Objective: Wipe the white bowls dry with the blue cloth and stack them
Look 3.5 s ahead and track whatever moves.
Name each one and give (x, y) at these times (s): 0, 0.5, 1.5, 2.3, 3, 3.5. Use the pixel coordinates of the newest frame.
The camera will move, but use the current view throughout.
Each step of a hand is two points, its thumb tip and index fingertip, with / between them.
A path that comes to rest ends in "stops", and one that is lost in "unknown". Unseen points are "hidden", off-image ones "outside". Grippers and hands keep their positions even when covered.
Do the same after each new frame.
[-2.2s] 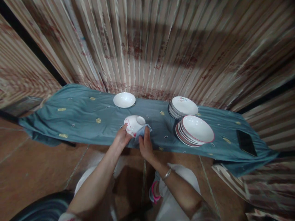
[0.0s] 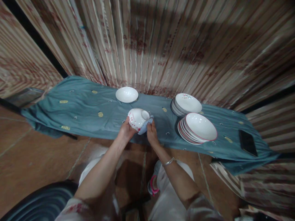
light blue cloth: (145, 126) (139, 128) (146, 119) (153, 119) (145, 125) (136, 130)
left hand: (130, 116)/(136, 112) (127, 114)/(133, 110) (140, 117)/(141, 121) (136, 115)/(139, 117) (127, 112)/(134, 110) (126, 110)/(134, 110)
right hand: (149, 122)/(150, 117) (137, 137)/(138, 125) (144, 121)/(144, 111) (154, 113)/(149, 111) (147, 121)/(146, 118) (140, 130)/(139, 124)

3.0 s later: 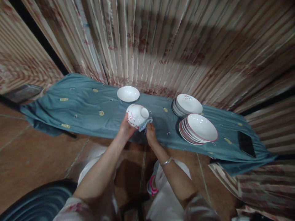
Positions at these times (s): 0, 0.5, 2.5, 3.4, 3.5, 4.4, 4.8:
light blue cloth: (146, 125) (138, 130) (141, 123) (138, 117) (139, 117) (140, 116) (134, 118)
left hand: (128, 111)/(136, 109) (127, 109)/(135, 109) (125, 112)/(131, 108) (128, 111)/(134, 109) (129, 111)/(135, 109) (125, 111)/(131, 107) (123, 111)/(130, 107)
right hand: (149, 121)/(146, 118) (141, 130)/(140, 123) (143, 120)/(143, 115) (137, 123)/(133, 115) (138, 122)/(135, 113) (144, 119)/(142, 119) (141, 123)/(141, 116)

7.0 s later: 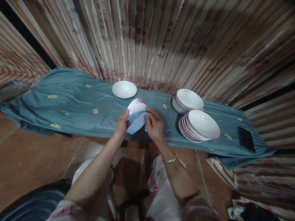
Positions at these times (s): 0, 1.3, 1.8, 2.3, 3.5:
white bowl with red floral pattern: (136, 110) (141, 114) (135, 107) (138, 110) (149, 117)
light blue cloth: (137, 122) (149, 109) (142, 117) (137, 119) hidden
right hand: (146, 116)/(143, 113) (152, 104)/(148, 101) (145, 109)/(140, 109) (140, 114)/(132, 116) unknown

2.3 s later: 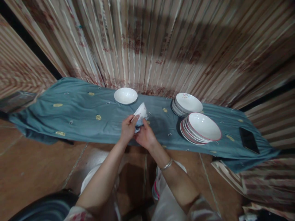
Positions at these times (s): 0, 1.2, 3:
white bowl with red floral pattern: (140, 115) (151, 121) (203, 122)
light blue cloth: (140, 123) hidden (221, 130)
left hand: (139, 116)/(139, 121) (141, 124)/(134, 114) unknown

